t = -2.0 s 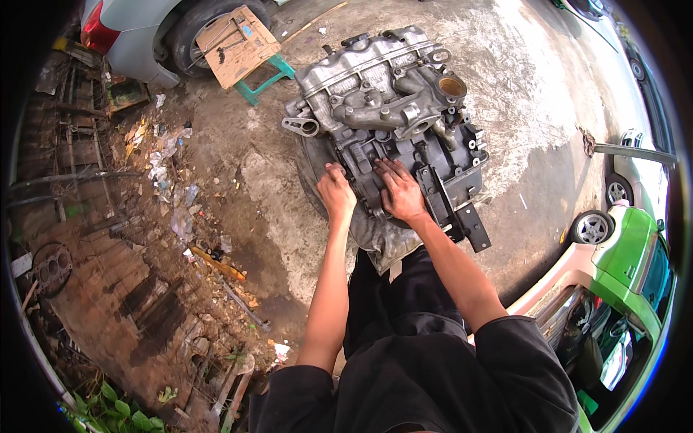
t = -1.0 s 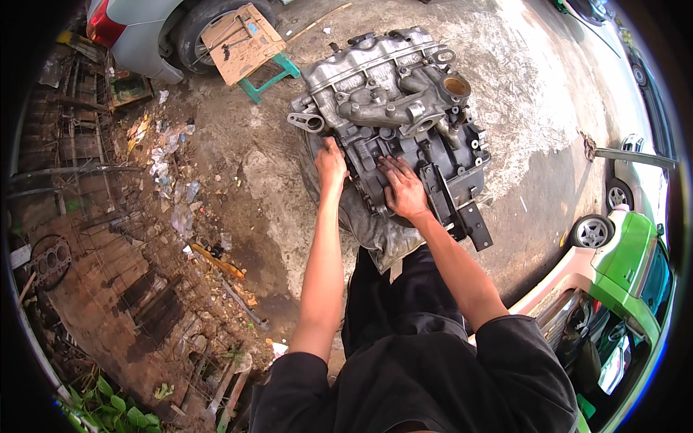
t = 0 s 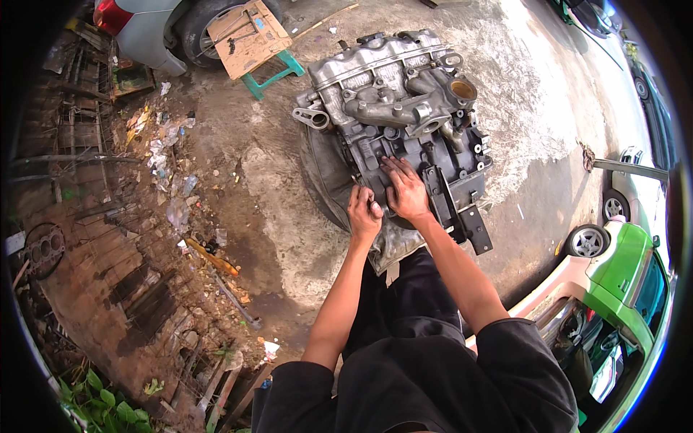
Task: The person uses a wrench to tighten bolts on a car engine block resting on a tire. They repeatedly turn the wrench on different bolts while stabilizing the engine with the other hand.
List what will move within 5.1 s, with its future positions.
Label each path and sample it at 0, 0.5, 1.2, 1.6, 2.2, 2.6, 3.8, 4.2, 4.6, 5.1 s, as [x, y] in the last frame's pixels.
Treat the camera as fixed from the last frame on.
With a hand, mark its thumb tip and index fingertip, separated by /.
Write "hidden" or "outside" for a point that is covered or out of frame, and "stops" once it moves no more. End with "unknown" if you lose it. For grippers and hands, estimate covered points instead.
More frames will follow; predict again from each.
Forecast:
metal combination wrench: [366, 197] [361, 198] [338, 190] [338, 173] [340, 168] [344, 159] [353, 152] [348, 155] [343, 156] [349, 159]
left hand: [376, 199]/[370, 196] [371, 216]/[366, 208] [305, 181]/[327, 194] [321, 165]/[336, 174] [322, 145]/[333, 157] [331, 133]/[340, 148] [354, 139]/[352, 155] [343, 136]/[346, 158] [333, 138]/[343, 156] [341, 141]/[350, 164]

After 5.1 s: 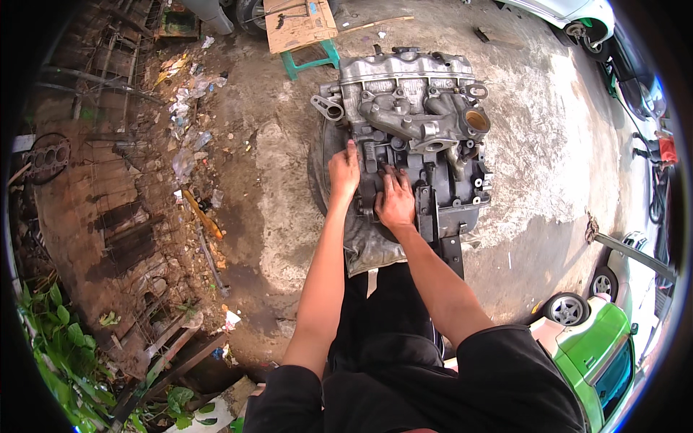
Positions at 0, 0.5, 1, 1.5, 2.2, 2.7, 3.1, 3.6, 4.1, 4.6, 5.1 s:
metal combination wrench: [353, 157] [347, 153] [348, 161] [339, 199] [340, 169] [346, 150] [352, 147] [349, 147] [355, 171] [342, 201] [337, 163]
left hand: [351, 138]/[353, 163] [342, 137]/[349, 157] [336, 143]/[346, 155] [331, 196]/[334, 207] [310, 149]/[325, 153] [334, 129]/[340, 136] [340, 127]/[348, 136] [337, 132]/[350, 141] [354, 161]/[360, 175] [329, 196]/[338, 206] [313, 141]/[327, 145]

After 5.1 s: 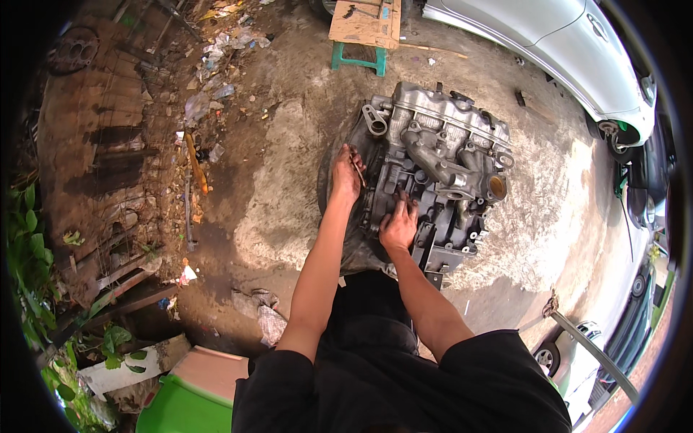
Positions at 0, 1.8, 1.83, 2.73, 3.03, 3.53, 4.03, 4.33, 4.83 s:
metal combination wrench: [357, 170] [364, 171] [364, 171] [364, 185] [365, 203] [361, 203] [356, 201] [344, 192] [350, 179]
left hand: [343, 142]/[355, 151] [358, 142]/[366, 150] [360, 142]/[367, 151] [361, 176]/[368, 183] [372, 211]/[373, 207] [360, 215]/[359, 212] [352, 204]/[352, 196] [340, 203]/[338, 195] [351, 173]/[352, 179]
right hand: [388, 217]/[396, 195] [422, 208]/[408, 185] [423, 209]/[408, 186] [427, 212]/[409, 188] stops

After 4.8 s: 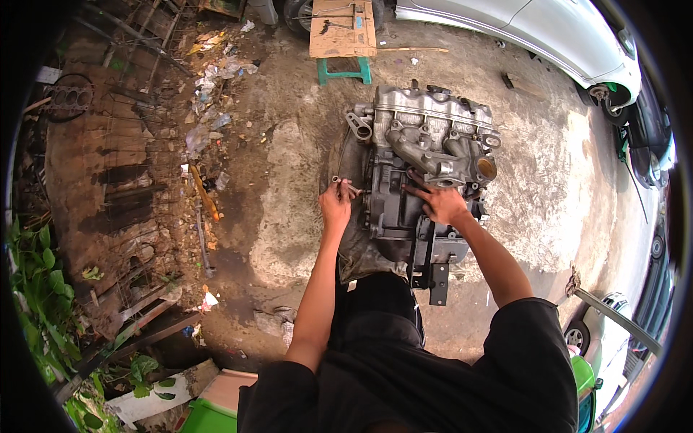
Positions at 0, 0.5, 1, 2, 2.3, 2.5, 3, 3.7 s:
metal combination wrench: [348, 186] [355, 171] [357, 168] [361, 164] [367, 172] [363, 166] [360, 170] [361, 203]
left hand: [347, 180]/[349, 185] [356, 162]/[351, 172] [359, 161]/[353, 169] [364, 158]/[356, 167] [368, 170]/[362, 172] [366, 164]/[361, 170] [362, 166]/[359, 172] [369, 194]/[367, 192]

